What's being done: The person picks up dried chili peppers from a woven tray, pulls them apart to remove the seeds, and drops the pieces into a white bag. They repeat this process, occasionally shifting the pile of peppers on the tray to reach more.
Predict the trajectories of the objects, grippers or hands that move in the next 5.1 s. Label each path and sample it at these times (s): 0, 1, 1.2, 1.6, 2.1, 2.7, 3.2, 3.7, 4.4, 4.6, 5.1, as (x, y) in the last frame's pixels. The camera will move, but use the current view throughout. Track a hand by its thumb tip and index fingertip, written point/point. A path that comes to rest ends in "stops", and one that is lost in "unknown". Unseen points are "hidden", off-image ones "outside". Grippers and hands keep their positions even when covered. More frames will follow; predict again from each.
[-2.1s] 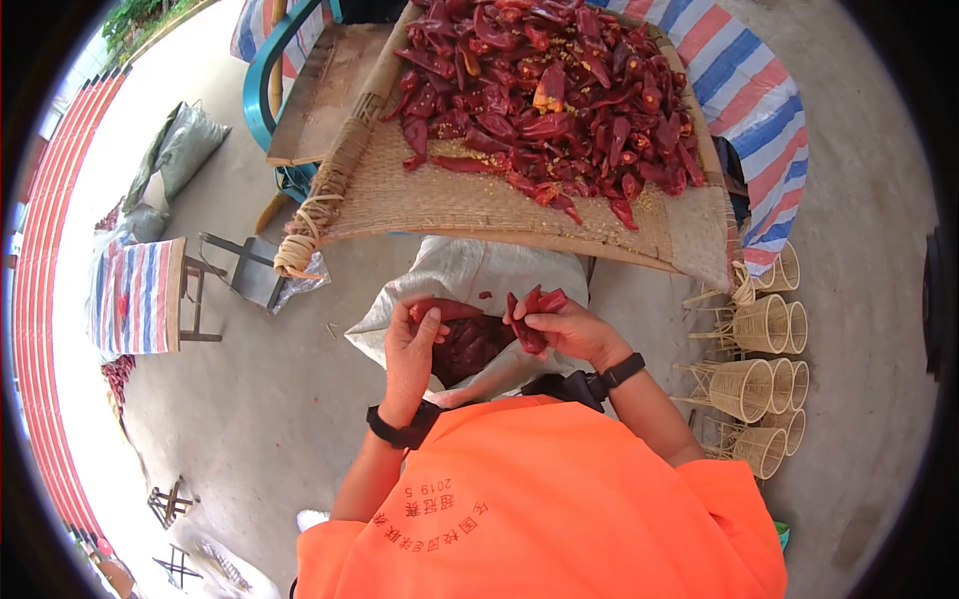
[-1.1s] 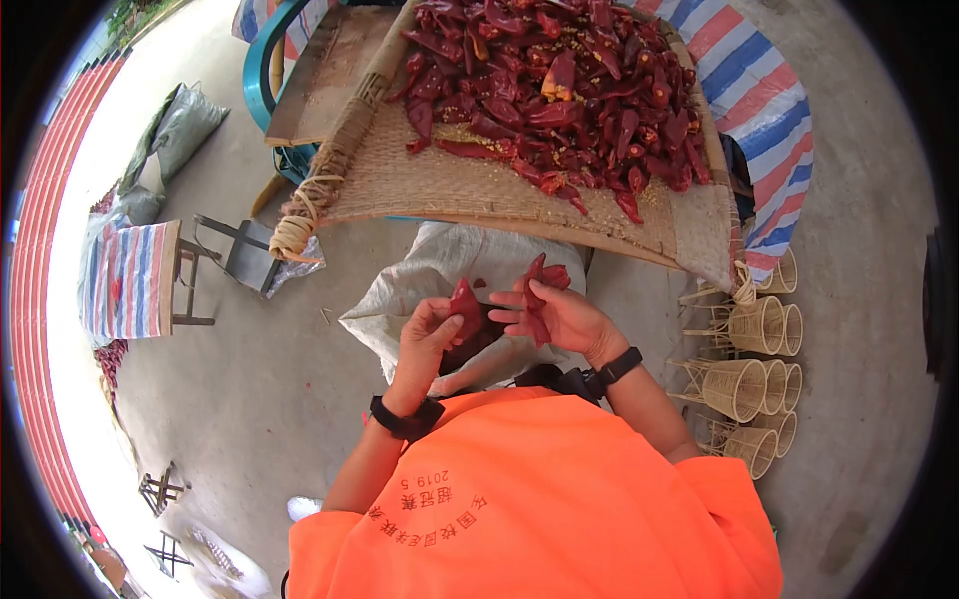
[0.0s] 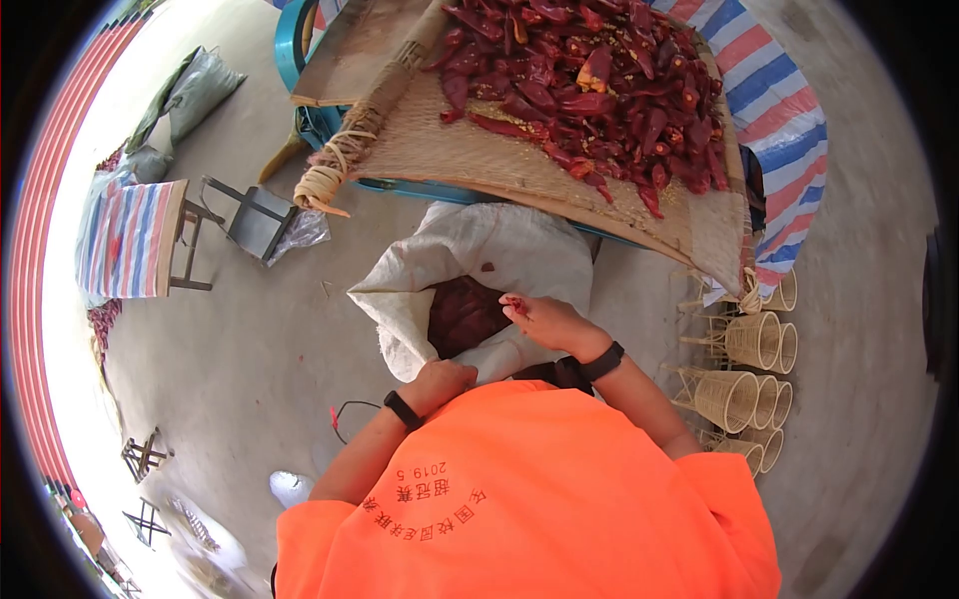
handful of dried red chili peppers: hidden hidden hidden hidden hidden (573, 36) (632, 121) (668, 114) (648, 147) (625, 148) (661, 127)
slender dried red chili pepper: hidden hidden hidden hidden hidden hidden hidden hidden (605, 133) (583, 126) (524, 268)
left hand: (470, 388)/(465, 386) (472, 386)/(464, 384) (477, 385)/(468, 382) (476, 380)/(469, 379) (466, 376)/(463, 371) (464, 385)/(461, 379) (466, 382)/(460, 374) (502, 331)/(505, 323) (588, 127)/(589, 126) (566, 116)/(567, 114) (489, 273)/(489, 267)
right hand: (508, 311)/(506, 301) (526, 279)/(515, 267) (499, 334)/(482, 311) (612, 120)/(609, 44) (550, 37)/outside (572, 71)/(563, 65) (630, 167)/(623, 160) (683, 107)/(682, 99) (646, 128)/(647, 125) (628, 129)/(624, 117) (679, 131)/(671, 112)

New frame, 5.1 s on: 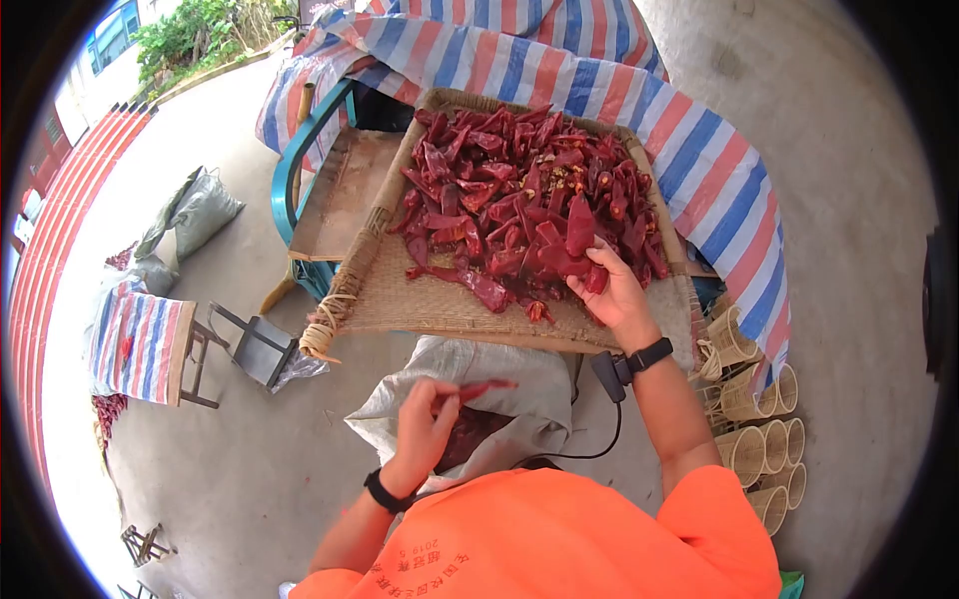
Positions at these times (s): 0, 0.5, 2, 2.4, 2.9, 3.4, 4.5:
handful of dried red chili peppers: (578, 250) (569, 288) (555, 280) hidden hidden hidden hidden
red chili pepper with exposed seeds: hidden hidden (468, 397) (459, 396) (460, 396) (480, 403) (482, 412)
left hand: (452, 398)/(451, 393) (499, 364)/(499, 352) (467, 400)/(464, 402) (460, 396)/(461, 397) (464, 402)/(458, 401) (478, 414)/(476, 406) (483, 421)/(483, 410)
right hand: (593, 250)/(586, 234) (581, 283)/(567, 266) (563, 291)/(567, 269) (485, 382)/(481, 373) (482, 391)/(476, 385) (495, 399)/(495, 396) (496, 415)/(498, 406)

